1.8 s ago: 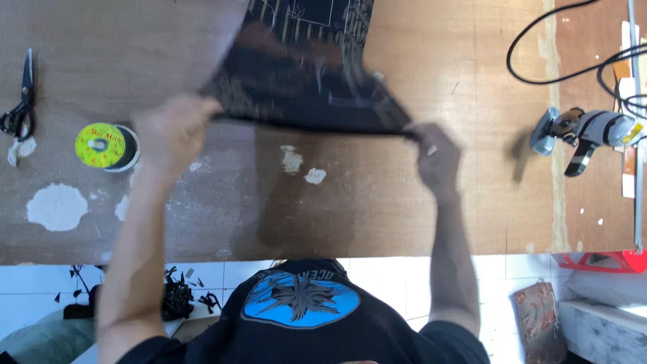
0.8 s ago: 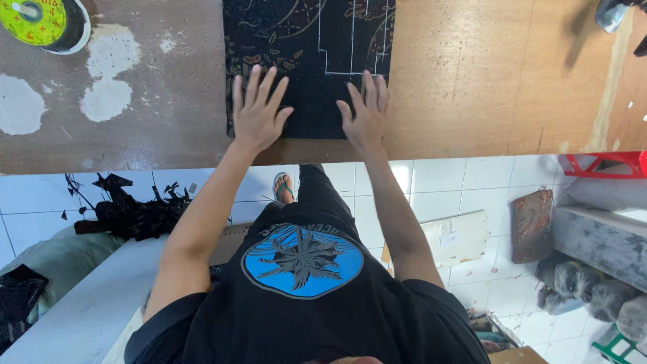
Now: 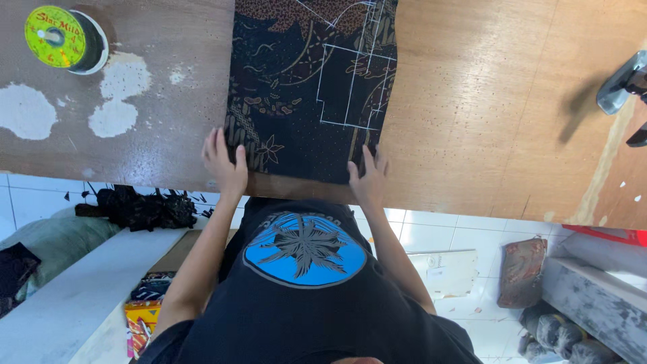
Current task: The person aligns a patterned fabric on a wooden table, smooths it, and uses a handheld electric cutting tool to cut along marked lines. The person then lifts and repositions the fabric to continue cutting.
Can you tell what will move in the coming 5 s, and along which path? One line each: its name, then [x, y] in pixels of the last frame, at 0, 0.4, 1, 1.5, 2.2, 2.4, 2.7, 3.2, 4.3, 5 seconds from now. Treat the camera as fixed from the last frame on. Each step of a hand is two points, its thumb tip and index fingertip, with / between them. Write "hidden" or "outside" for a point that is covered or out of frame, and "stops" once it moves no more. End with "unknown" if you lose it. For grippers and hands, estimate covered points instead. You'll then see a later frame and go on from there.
large dark patterned fabric: [308, 86] [310, 85] [304, 88] [298, 79] [301, 88] [303, 90] [307, 87] [312, 92] [322, 90] [314, 91]
electric fabric cutter: [627, 89] [627, 89] [627, 89] [627, 89] [604, 57] [563, 45] [506, 37] [458, 26] [442, 16] [399, 5]
left hand: [244, 140]/[221, 119] [241, 143]/[226, 136] [237, 146]/[214, 145] [358, 168]/[348, 145] [350, 166]/[340, 152] [344, 161]/[340, 152] [338, 160]/[334, 152] [340, 158]/[336, 150] [357, 134]/[332, 111] [359, 136]/[335, 113]
right hand: [349, 159]/[366, 138] [363, 154]/[374, 154] [394, 162]/[411, 157] [631, 111]/outside [567, 103]/[580, 92] [534, 85]/[541, 83] [500, 74]/[504, 57] [463, 59]/[459, 39] [449, 53]/[446, 35] [410, 45]/[407, 24]

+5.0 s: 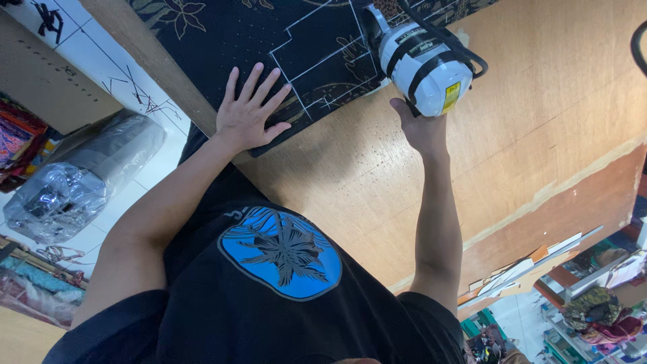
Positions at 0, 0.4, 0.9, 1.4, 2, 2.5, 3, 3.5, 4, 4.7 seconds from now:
large dark patterned fabric: [293, 49] [282, 38] [275, 11] outside outside outside outside outside stops
electric fabric cutter: [420, 66] [412, 31] outside outside outside outside [283, 139] [210, 162] [97, 150] [86, 123]
left hand: [291, 125]/[291, 85] [292, 123]/[290, 84] [291, 121]/[290, 82] [290, 119]/[290, 79] outside outside outside outside outside outside
right hand: [393, 102]/[407, 85] [383, 72]/[400, 47] [357, 1]/outside unknown

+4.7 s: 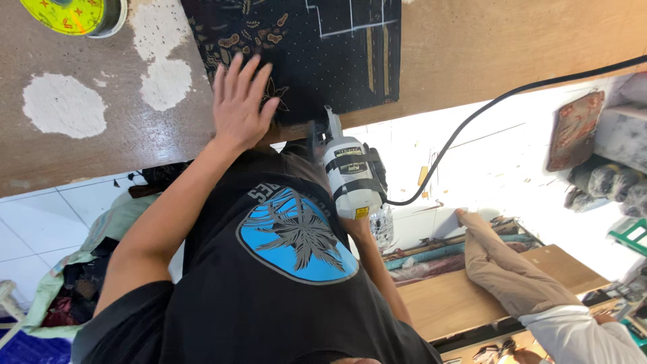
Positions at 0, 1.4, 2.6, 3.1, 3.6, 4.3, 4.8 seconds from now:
electric fabric cutter: [351, 172] [354, 63] outside outside outside outside outside
unmarked patterned fabric piece: [258, 51] [258, 51] [258, 51] [228, 54] [217, 47] [196, 48] [189, 32]
left hand: [272, 100]/[260, 70] [286, 68]/[274, 23] [280, 78]/[268, 31] [206, 120]/[180, 108] [226, 124]/[235, 124] [184, 85]/[187, 83] [217, 56]/[226, 63]
right hand: [335, 199]/[334, 194] [323, 100]/[331, 104] outside/[319, 7] outside unknown

